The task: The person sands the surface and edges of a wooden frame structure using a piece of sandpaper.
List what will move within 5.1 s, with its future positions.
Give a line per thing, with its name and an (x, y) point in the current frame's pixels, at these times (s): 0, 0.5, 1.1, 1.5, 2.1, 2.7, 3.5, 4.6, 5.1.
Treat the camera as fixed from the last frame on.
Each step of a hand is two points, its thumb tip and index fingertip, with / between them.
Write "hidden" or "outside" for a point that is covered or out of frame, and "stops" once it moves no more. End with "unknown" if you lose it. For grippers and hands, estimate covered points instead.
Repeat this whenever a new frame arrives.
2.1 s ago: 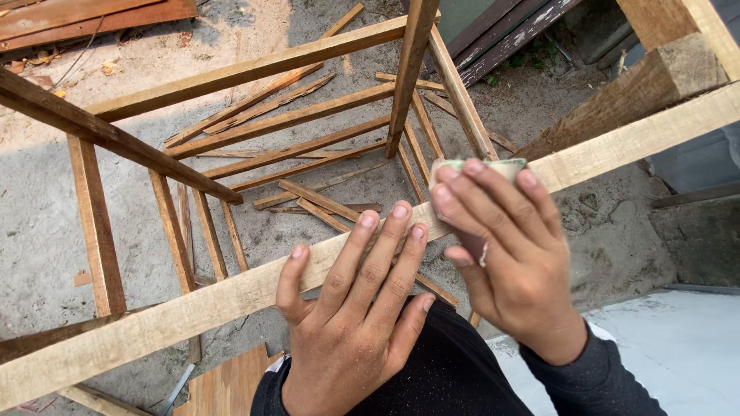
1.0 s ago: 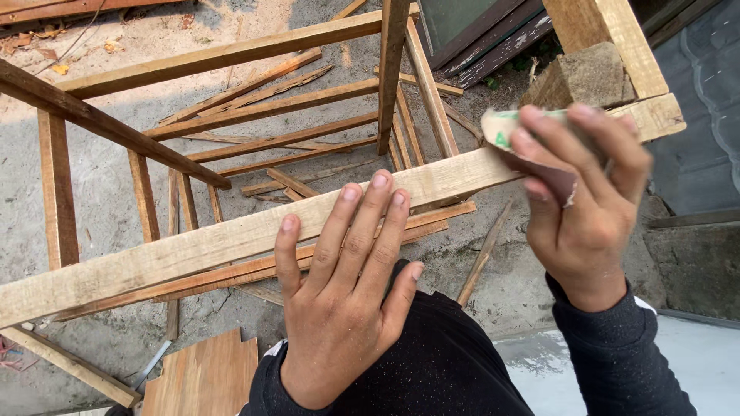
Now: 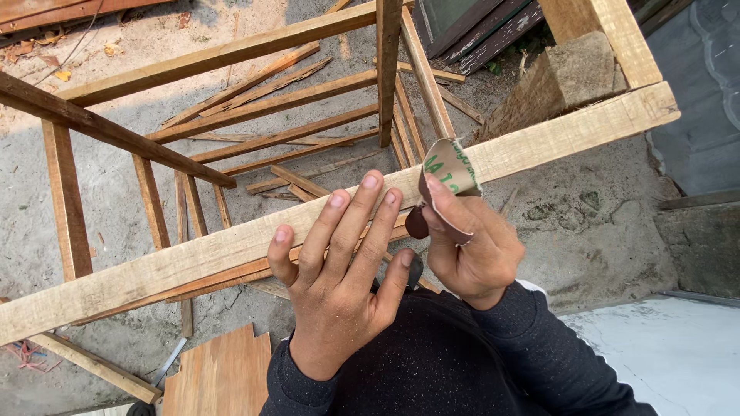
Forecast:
folded brown sandpaper with green-printed backing: (445, 187) (465, 184) (465, 181) (468, 172) (447, 165) (503, 167) (494, 169) (594, 147) (539, 156)
left hand: (414, 248)/(399, 203) (412, 254)/(399, 213) (412, 275)/(392, 200) (402, 284)/(384, 216) (413, 275)/(394, 214) (417, 262)/(398, 212) (418, 255)/(398, 206) (404, 246)/(392, 209) (404, 238)/(387, 202)
right hand: (439, 206)/(449, 192) (451, 207)/(458, 189) (419, 213)/(442, 182) (448, 232)/(492, 204) (424, 233)/(416, 154) (497, 241)/(489, 147) (429, 233)/(428, 146) (563, 170)/(537, 121) (474, 185)/(465, 130)

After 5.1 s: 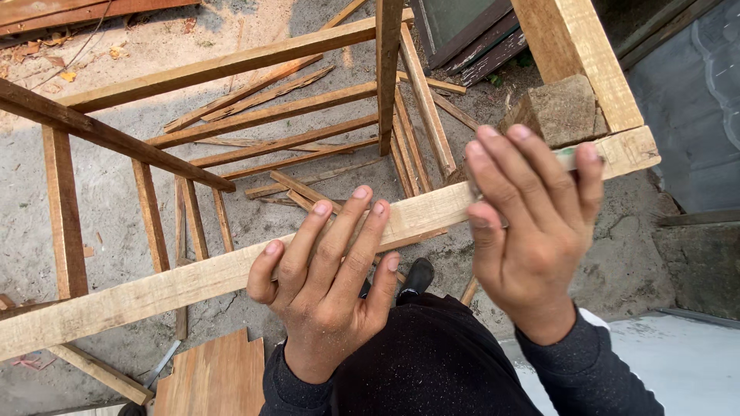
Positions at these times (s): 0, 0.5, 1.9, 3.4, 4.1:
folded brown sandpaper with green-printed backing: (526, 179) (458, 216) (395, 192) (291, 200) (400, 184)
left hand: (395, 248)/(381, 212) (394, 276)/(380, 223) (297, 250)/(285, 211) (273, 236)/(266, 197) (270, 256)/(259, 219)
right hand: (463, 202)/(459, 149) (405, 244)/(413, 187) (358, 208)/(364, 160) (259, 215)/(276, 186) (364, 213)/(360, 159)

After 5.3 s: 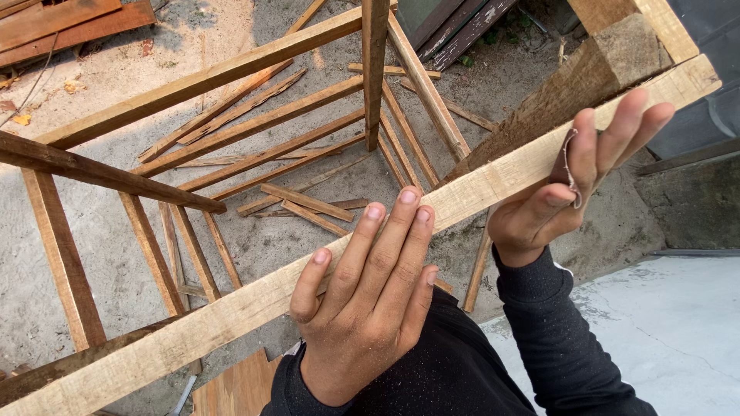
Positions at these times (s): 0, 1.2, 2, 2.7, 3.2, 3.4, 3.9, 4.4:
folded brown sandpaper with green-printed backing: (567, 165) (677, 118) (459, 221) (423, 222) (381, 239) (422, 194) (432, 213) (352, 261)
left hand: (433, 265)/(426, 214) (508, 266)/(482, 217) (380, 300)/(317, 253) (356, 295)/(320, 245) (357, 275)/(330, 235) (361, 279)/(326, 234) (378, 268)/(348, 224) (315, 313)/(281, 249)
right hand: (544, 202)/(558, 129) (641, 140)/(603, 104) (421, 255)/(402, 203) (383, 245)/(375, 190) (348, 274)/(339, 212) (394, 226)/(379, 175) (403, 257)/(385, 201) (318, 308)/(312, 246)

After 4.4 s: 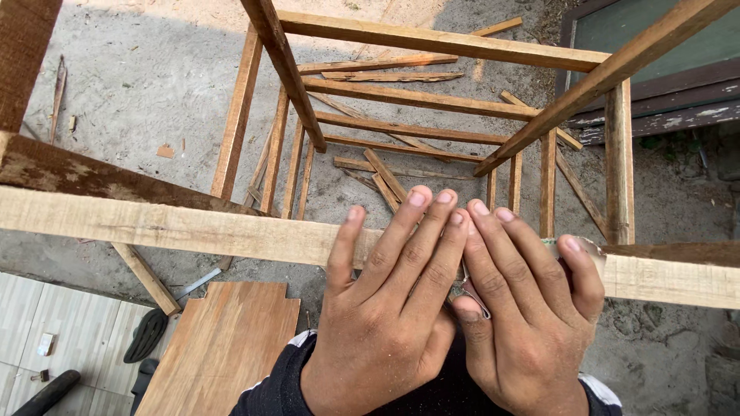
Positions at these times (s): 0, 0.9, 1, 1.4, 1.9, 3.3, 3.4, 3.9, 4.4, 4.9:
folded brown sandpaper with green-printed backing: (526, 263) (546, 265) (551, 268) (552, 273) (561, 266) (441, 242) (485, 239) (525, 259) (465, 263) (465, 262)
left hand: (447, 291)/(458, 216) (412, 273)/(449, 217) (414, 278)/(451, 219) (426, 276)/(468, 218) (437, 273)/(481, 226) (357, 284)/(390, 216) (353, 284)/(389, 220) (354, 272)/(397, 229) (352, 273)/(394, 228) (374, 274)/(410, 229)
right hand: (470, 291)/(472, 228) (492, 286)/(499, 215) (503, 285)/(501, 220) (489, 291)/(491, 223) (501, 290)/(501, 220) (400, 259)/(409, 201) (450, 254)/(454, 198) (477, 265)/(488, 207) (415, 280)/(427, 219) (403, 283)/(419, 221)

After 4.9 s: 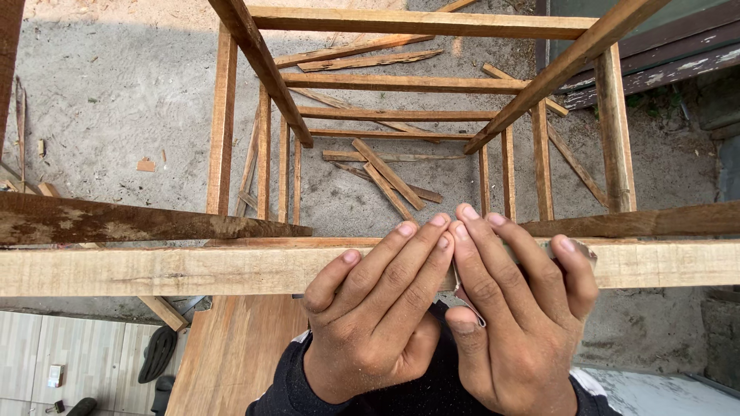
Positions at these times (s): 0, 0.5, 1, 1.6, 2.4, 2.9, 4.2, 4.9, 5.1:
folded brown sandpaper with green-printed backing: (515, 269) (463, 266) (433, 255) (402, 247) (474, 250) (574, 248) (515, 253) (477, 245) (563, 239)
left hand: (415, 291)/(448, 240) (387, 300)/(383, 226) (328, 288)/(334, 229) (330, 301)/(339, 233) (377, 320)/(404, 246) (395, 318)/(431, 250) (428, 339)/(413, 239) (401, 327)/(387, 230) (387, 323)/(369, 229)
right hand: (453, 299)/(456, 230) (411, 293)/(413, 225) (390, 270)/(398, 207) (351, 261)/(371, 202) (445, 266)/(438, 204) (533, 256)/(518, 201) (483, 269)/(478, 208) (438, 260)/(446, 204) (519, 242)/(510, 192)

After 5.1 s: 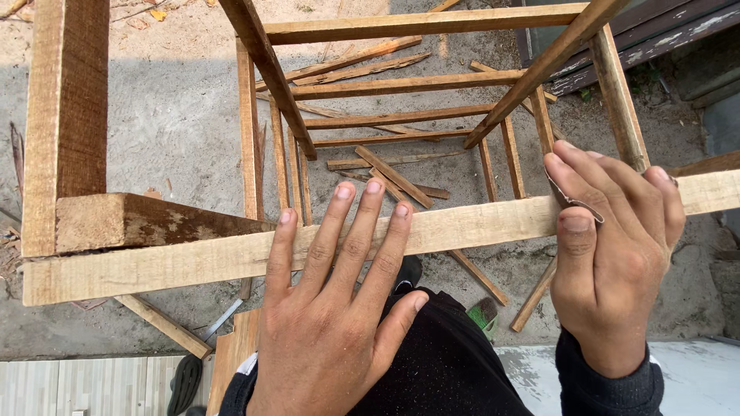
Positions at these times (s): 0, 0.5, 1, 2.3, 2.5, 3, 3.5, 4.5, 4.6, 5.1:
folded brown sandpaper with green-printed backing: (601, 194) (522, 207) (490, 211) (430, 238) (442, 231) (414, 238) (418, 234) (409, 252) (423, 246) (500, 216)
left hand: (434, 306)/(406, 215) (417, 301)/(384, 214) (412, 308)/(381, 215) (388, 312)/(350, 225) (365, 325)/(322, 230) (364, 307)/(335, 228) (374, 332)/(342, 232) (366, 274)/(349, 216) (386, 283)/(347, 216) (388, 306)/(356, 222)
right hand: (561, 203)/(538, 160) (478, 231)/(473, 176) (464, 228)/(453, 178) (380, 261)/(388, 201) (406, 250)/(408, 192) (366, 260)/(378, 200) (389, 249)/(394, 194) (358, 294)/(367, 221) (389, 279)/(389, 207) (431, 231)/(429, 182)

